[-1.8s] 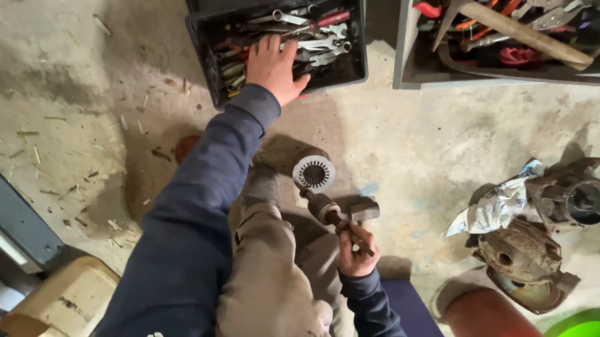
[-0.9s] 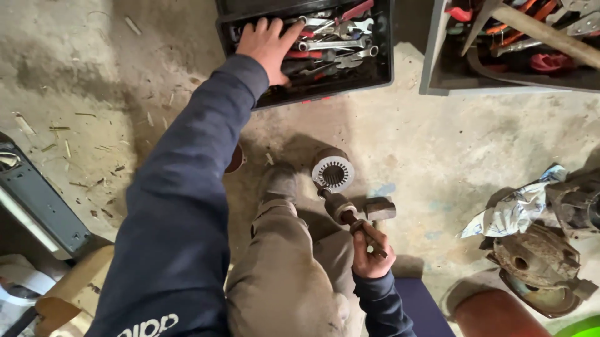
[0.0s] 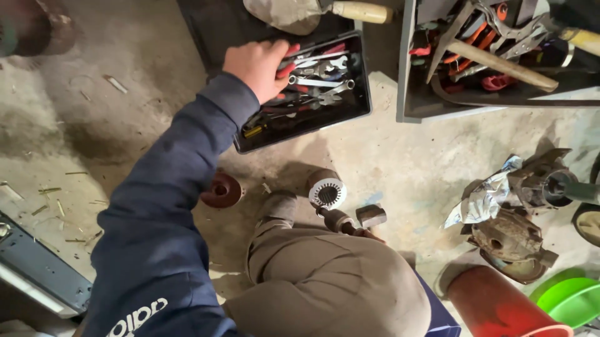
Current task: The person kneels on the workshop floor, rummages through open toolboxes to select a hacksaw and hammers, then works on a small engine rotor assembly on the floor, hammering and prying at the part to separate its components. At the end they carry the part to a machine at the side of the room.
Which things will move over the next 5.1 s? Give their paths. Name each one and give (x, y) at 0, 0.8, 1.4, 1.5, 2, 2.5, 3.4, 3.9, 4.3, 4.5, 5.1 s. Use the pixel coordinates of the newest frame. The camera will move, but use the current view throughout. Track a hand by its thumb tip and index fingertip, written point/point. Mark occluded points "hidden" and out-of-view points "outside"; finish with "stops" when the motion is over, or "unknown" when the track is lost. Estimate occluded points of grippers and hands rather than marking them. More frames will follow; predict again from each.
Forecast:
metal rotor with shaft: (338, 222) (338, 221) (338, 223) (337, 225) (336, 225) (339, 218) (337, 186) stops
large gray tool bin: (504, 56) (504, 56) (504, 56) (504, 56) (504, 56) (504, 56) (504, 56) (504, 56) (507, 47) (498, 59) (500, 84)
silver combination wrench: (314, 82) (317, 82) (286, 62) (283, 63) (271, 54) (312, 93) (279, 87) (279, 87) (279, 87) (279, 87) hidden
red-handled cutting pliers: hidden hidden (264, 87) (262, 88) (235, 69) (242, 81) (253, 98) (253, 98) (253, 98) (253, 98) hidden
left hand: (286, 69)/(281, 53) (299, 102)/(303, 84) (265, 102)/(261, 80) (262, 100)/(257, 78) (243, 80)/(240, 68) (287, 129)/(291, 104) (330, 145)/(337, 126) (389, 114)/(401, 99) (440, 125)/(450, 102) (444, 141)/(450, 119) (442, 43)/(455, 3)
right hand: (325, 214)/(318, 209) (324, 215)/(320, 212) (328, 221)/(318, 213) (327, 221)/(317, 213) (326, 222)/(315, 214) (358, 225)/(362, 218) (373, 181)/(360, 186) (408, 154)/(391, 164) (405, 150)/(387, 162) (400, 154)/(386, 166) (393, 159)/(388, 163)

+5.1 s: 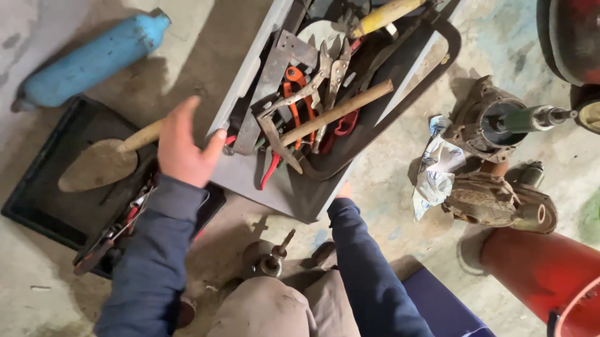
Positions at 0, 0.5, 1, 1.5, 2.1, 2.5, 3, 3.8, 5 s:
large gray tool bin: (323, 98) (298, 113) stops
metal-frame hacksaw: (394, 108) (394, 108) (394, 108) (394, 108) (394, 108) (394, 108) (328, 128) (297, 109) (265, 121)
wooden-handled pick hammer: (328, 117) (328, 117) (328, 117) (328, 117) (328, 117) (328, 117) (328, 117) (290, 129) (249, 101)
left hand: (219, 131)/(194, 99) (233, 120)/(182, 65) (228, 123)/(181, 62) (226, 114)/(178, 55) (217, 107)/(205, 95) (213, 104)/(198, 117) (211, 109)/(196, 121) (198, 111)/(185, 124) (187, 111)/(181, 126)
right hand: (332, 174)/(334, 174) (331, 176)/(336, 166) (330, 189)/(336, 174) (332, 202)/(349, 175) (324, 179)/(339, 158) (314, 173)/(329, 154) (276, 169)/(290, 156) (244, 154)/(252, 152) (245, 99)/(250, 89)

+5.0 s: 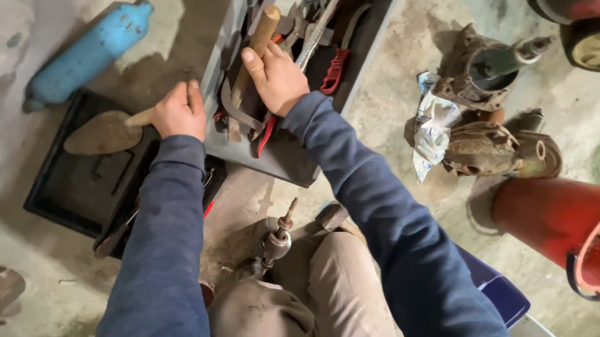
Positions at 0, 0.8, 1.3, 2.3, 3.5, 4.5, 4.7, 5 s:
metal-frame hacksaw: (267, 61) (243, 79) (243, 79) (243, 79) (243, 79) (272, 65) (282, 63) (288, 68)
wooden-handled pick hammer: (251, 61) (261, 70) (261, 70) (261, 70) (271, 76) (317, 87) (308, 87) (307, 72)
left hand: (193, 81)/(189, 100) (196, 78)/(191, 97) (199, 78)/(193, 96) (197, 78)/(193, 97) (198, 77)/(196, 87) (195, 74)/(191, 92) stops
right hand: (246, 54)/(252, 53) (324, 95)/(327, 62) unknown

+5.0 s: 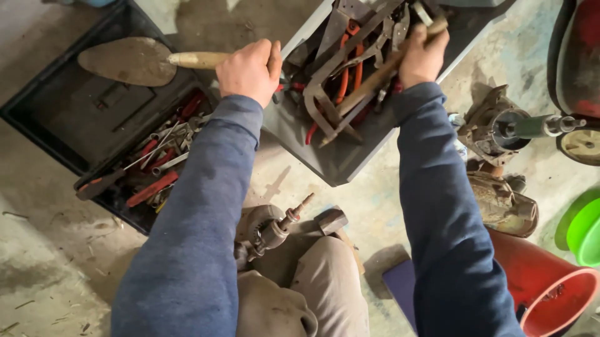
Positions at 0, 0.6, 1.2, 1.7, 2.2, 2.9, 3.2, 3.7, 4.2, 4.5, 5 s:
metal-frame hacksaw: (361, 66) (408, 78) (378, 101) (381, 228) (380, 216) (460, 273) (451, 236) (473, 244) (506, 225) (503, 212) (452, 212)
wooden-handled pick hammer: (380, 77) (432, 113) (380, 134) (396, 256) (381, 276) (397, 253) (430, 276) (442, 253) (442, 206) (438, 201) (411, 209)
steel try square: (330, 42) (330, 42) (330, 42) (330, 42) (330, 42) (330, 42) (330, 42) (330, 42) (330, 42) (353, 11) (470, 62)
left hand: (279, 42)/(266, 59) (281, 37)/(267, 55) (280, 35)/(267, 52) (285, 60)/(275, 49) (330, 228)/(330, 219) (364, 261)/(374, 251) (361, 241)/(360, 235) (386, 247)/(385, 235) (404, 143)/(405, 133) (341, 55)/(327, 35) (404, 107)/(413, 97)
right hand: (425, 27)/(437, 21) (527, 85)/(473, 99) (471, 74)/(442, 85) (477, 209)/(447, 209) (443, 271)/(409, 261) (435, 284)/(420, 264) (498, 327)/(464, 298) (482, 264)/(450, 241) (464, 205)/(454, 207) (456, 200)/(450, 202) (433, 205)/(424, 206)

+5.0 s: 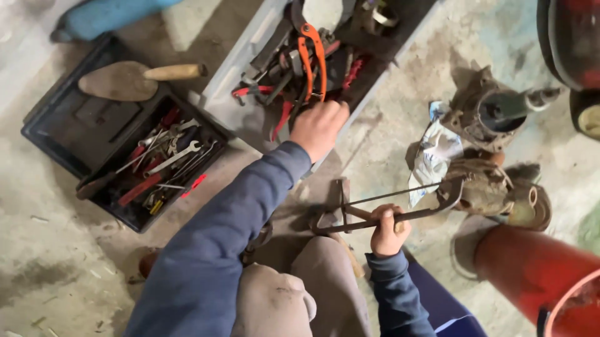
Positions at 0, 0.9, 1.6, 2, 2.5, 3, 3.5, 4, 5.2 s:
metal-frame hacksaw: (386, 211) (374, 209) (368, 211) (364, 212) (361, 214) (366, 217) (366, 215) (369, 213) (317, 0)
wooden-handled pick hammer: (366, 215) (354, 215) (342, 220) (332, 220) (332, 221) (337, 224) (337, 221) (339, 216) (313, 100)
long file with yellow handle: hidden hidden outside outside outside (308, 6) outside stops
steel try square: (375, 66) (330, 52) stops
left hand: (335, 115)/(340, 105) (291, 71)/(264, 40) (275, 77)/(274, 72) (292, 109)/(286, 102) (306, 109)/(304, 94) (316, 79)/(316, 67) (329, 73)/(297, 55) (318, 42)/(301, 37) (160, 196)/(161, 186)
right hand: (387, 209)/(381, 212) (379, 214)/(373, 216) (369, 220)/(364, 222) (361, 221)/(355, 224) (359, 223)/(354, 226) (365, 225)/(359, 229) (363, 224)/(358, 228) (363, 222)/(358, 225) outside

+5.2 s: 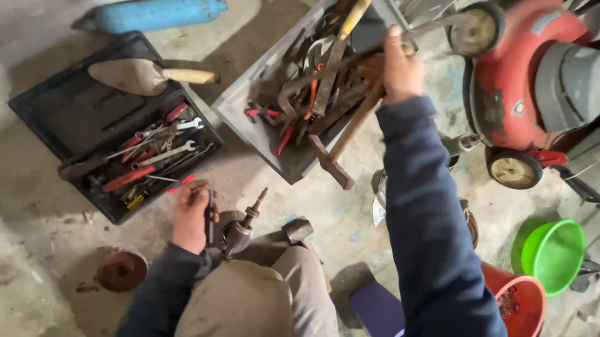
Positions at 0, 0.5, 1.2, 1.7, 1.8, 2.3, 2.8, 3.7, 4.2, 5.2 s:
metal rotor with shaft: (238, 235) (238, 235) (238, 235) (283, 247) (279, 242) (260, 230) (260, 230) (241, 240) (243, 236) (230, 244)
metal-frame hacksaw: (375, 56) (350, 39) hidden hidden hidden hidden hidden hidden hidden hidden
wooden-handled pick hammer: (354, 126) (340, 119) (321, 104) hidden hidden hidden hidden hidden hidden hidden
flat steel chisel: (210, 215) (207, 231) (237, 247) (243, 244) (235, 245) (228, 262) (259, 252) (261, 242) (259, 242) hidden
left hand: (206, 193)/(207, 185) (208, 205)/(210, 198) (236, 232)/(241, 217) (237, 224)/(242, 212) (232, 228)/(237, 217) (203, 243)/(218, 246) (220, 241)/(225, 233) (214, 221)/(232, 208) (220, 206)/(229, 200) (268, 234)/(269, 226)
right hand: (398, 35)/(383, 53) (375, 26)/(363, 50) (349, 179)/(346, 181) (257, 243)/(282, 222) (258, 239)/(282, 216) (255, 267)/(255, 254) (266, 263)/(272, 256) (274, 243)/(276, 246) (274, 244)/(273, 246) (255, 246)/(266, 232)

